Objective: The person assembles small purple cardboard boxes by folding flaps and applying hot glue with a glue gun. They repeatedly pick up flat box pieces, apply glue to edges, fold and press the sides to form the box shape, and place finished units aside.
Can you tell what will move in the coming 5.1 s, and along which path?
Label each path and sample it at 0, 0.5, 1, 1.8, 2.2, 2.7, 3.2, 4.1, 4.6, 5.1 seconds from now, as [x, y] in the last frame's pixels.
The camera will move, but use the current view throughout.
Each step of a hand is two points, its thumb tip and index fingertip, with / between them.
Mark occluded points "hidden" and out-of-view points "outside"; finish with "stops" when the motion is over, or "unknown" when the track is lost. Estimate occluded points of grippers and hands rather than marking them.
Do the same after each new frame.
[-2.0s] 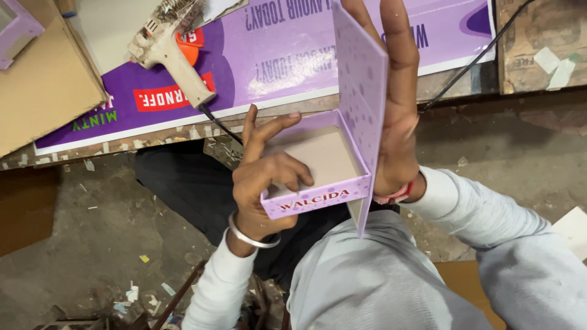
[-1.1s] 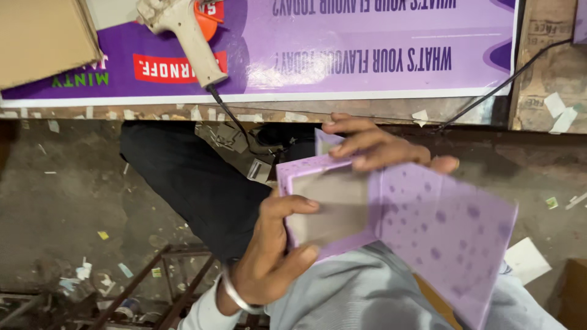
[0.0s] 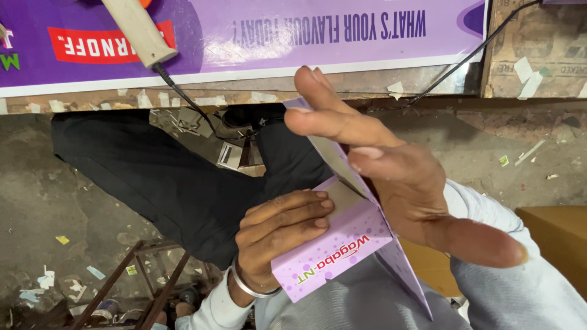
purple box with hinged lid: [339, 234] [332, 240] [340, 143] [344, 12] [338, 8] [340, 18] [333, 40] [331, 60] [326, 55] [320, 52]
beige hot glue gun: [130, 14] [130, 14] [130, 14] [130, 14] [130, 14] outside [234, 68] [250, 138] [316, 95] [339, 65]
left hand: [332, 249]/[323, 220] [331, 256]/[318, 226] [284, 151]/[266, 113] [302, 57]/[278, 29] [170, 24]/[101, 10] [176, 68]/[99, 22] [236, 125]/[236, 105] [261, 170]/[256, 163] [315, 134]/[305, 115] [334, 109]/[322, 90]
right hand: [545, 244]/[368, 160] [527, 255]/[413, 196] [414, 91]/[366, 57] outside [359, 21]/outside [366, 18]/outside [374, 34]/[380, 8] [376, 34]/[381, 39] [369, 34]/[374, 48] [377, 33]/[375, 44]

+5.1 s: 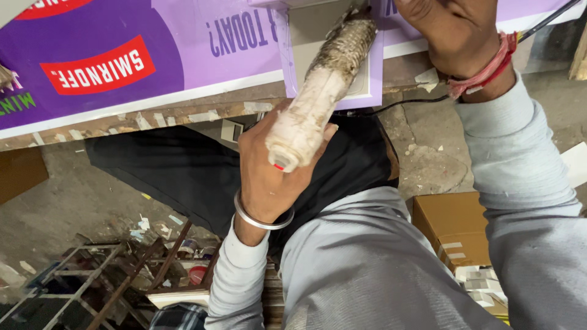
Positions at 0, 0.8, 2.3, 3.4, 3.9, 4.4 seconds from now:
purple box with hinged lid: [326, 32] [329, 37] [237, 82] [271, 57] [288, 29] [225, 61]
beige hot glue gun: [319, 96] [309, 117] [125, 41] stops
left hand: [332, 127]/[318, 103] [318, 149]/[304, 137] [227, 69]/[205, 26] [241, 92]/[245, 70] [255, 116]/[227, 105] [278, 156]/[270, 154]
right hand: outside/[403, 8] outside/[415, 9] [315, 73]/[319, 14] [333, 80]/[331, 52] [353, 69]/[339, 41] [296, 50]/[252, 44]

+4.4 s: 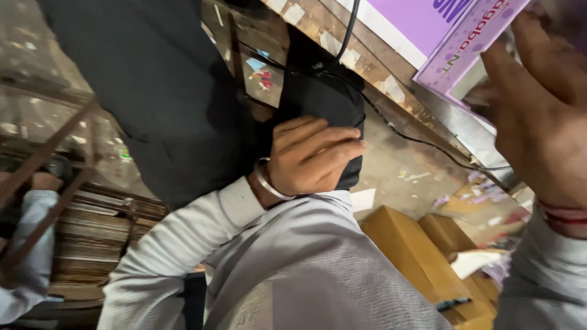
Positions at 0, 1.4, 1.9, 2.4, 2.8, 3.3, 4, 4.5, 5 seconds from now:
purple box with hinged lid: [495, 50] [503, 114] [502, 64] [483, 44] [494, 49] [482, 41] [500, 98] [513, 64] [507, 42]
left hand: [353, 145]/[358, 142] [416, 117]/[430, 94] [446, 54]/[457, 9] [424, 52]/[412, 22] [438, 52]/[429, 15] [428, 44]/[421, 1] [421, 75]/[463, 17] [442, 102]/[447, 72] [413, 103]/[429, 76]
right hand: [497, 84]/[488, 44] [514, 126]/[557, 104] [437, 141]/[454, 97] [413, 157]/[440, 104] [425, 148]/[450, 102] [536, 95]/[563, 76] [450, 123]/[520, 69] [450, 105]/[521, 49] [456, 111]/[529, 61]

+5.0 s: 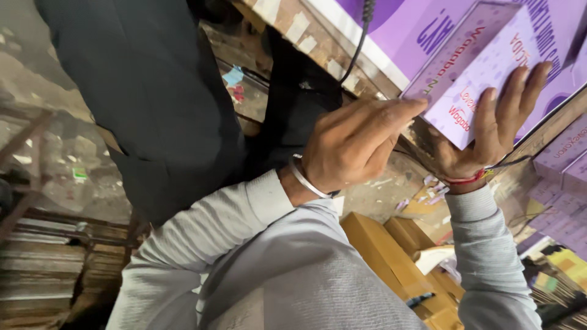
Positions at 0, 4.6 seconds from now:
purple box with hinged lid: [477, 73] [547, 59]
left hand: [401, 121]/[418, 99] [493, 58]/[501, 48]
right hand: [429, 126]/[487, 86] [554, 37]/outside

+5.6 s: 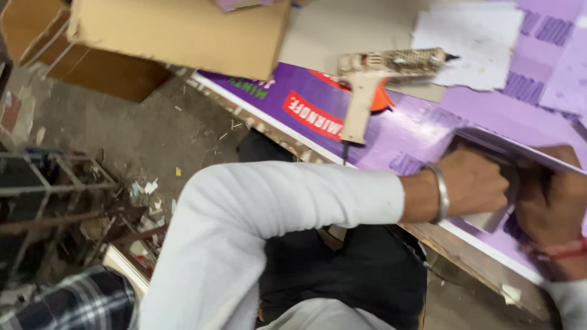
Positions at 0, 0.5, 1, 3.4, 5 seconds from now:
purple box with hinged lid: [500, 174] [519, 160] [535, 173] hidden hidden
left hand: [487, 198]/[484, 198] [526, 190]/[532, 184] [519, 216]/[526, 216] [379, 240]/[382, 227] unknown
right hand: [527, 160]/[527, 166] [541, 151]/[544, 144] [513, 161]/[556, 118] unknown

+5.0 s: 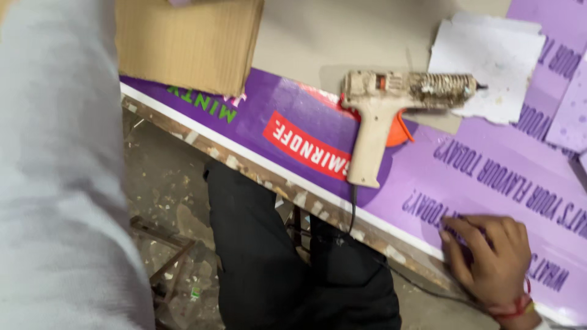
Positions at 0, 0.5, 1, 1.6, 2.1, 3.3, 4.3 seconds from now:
purple open box tray: hidden hidden hidden [186, 217] [350, 202] [331, 10] [331, 10]
flat purple dotted box cover: [581, 170] [581, 170] [581, 170] [581, 170] [581, 170] outside [424, 256]
right hand: [445, 230]/[448, 220] [443, 228]/[448, 220] [444, 234]/[448, 228] [463, 281]/[472, 275] [469, 236]/[469, 220] [574, 209]/[585, 196] [446, 254]/[489, 218]

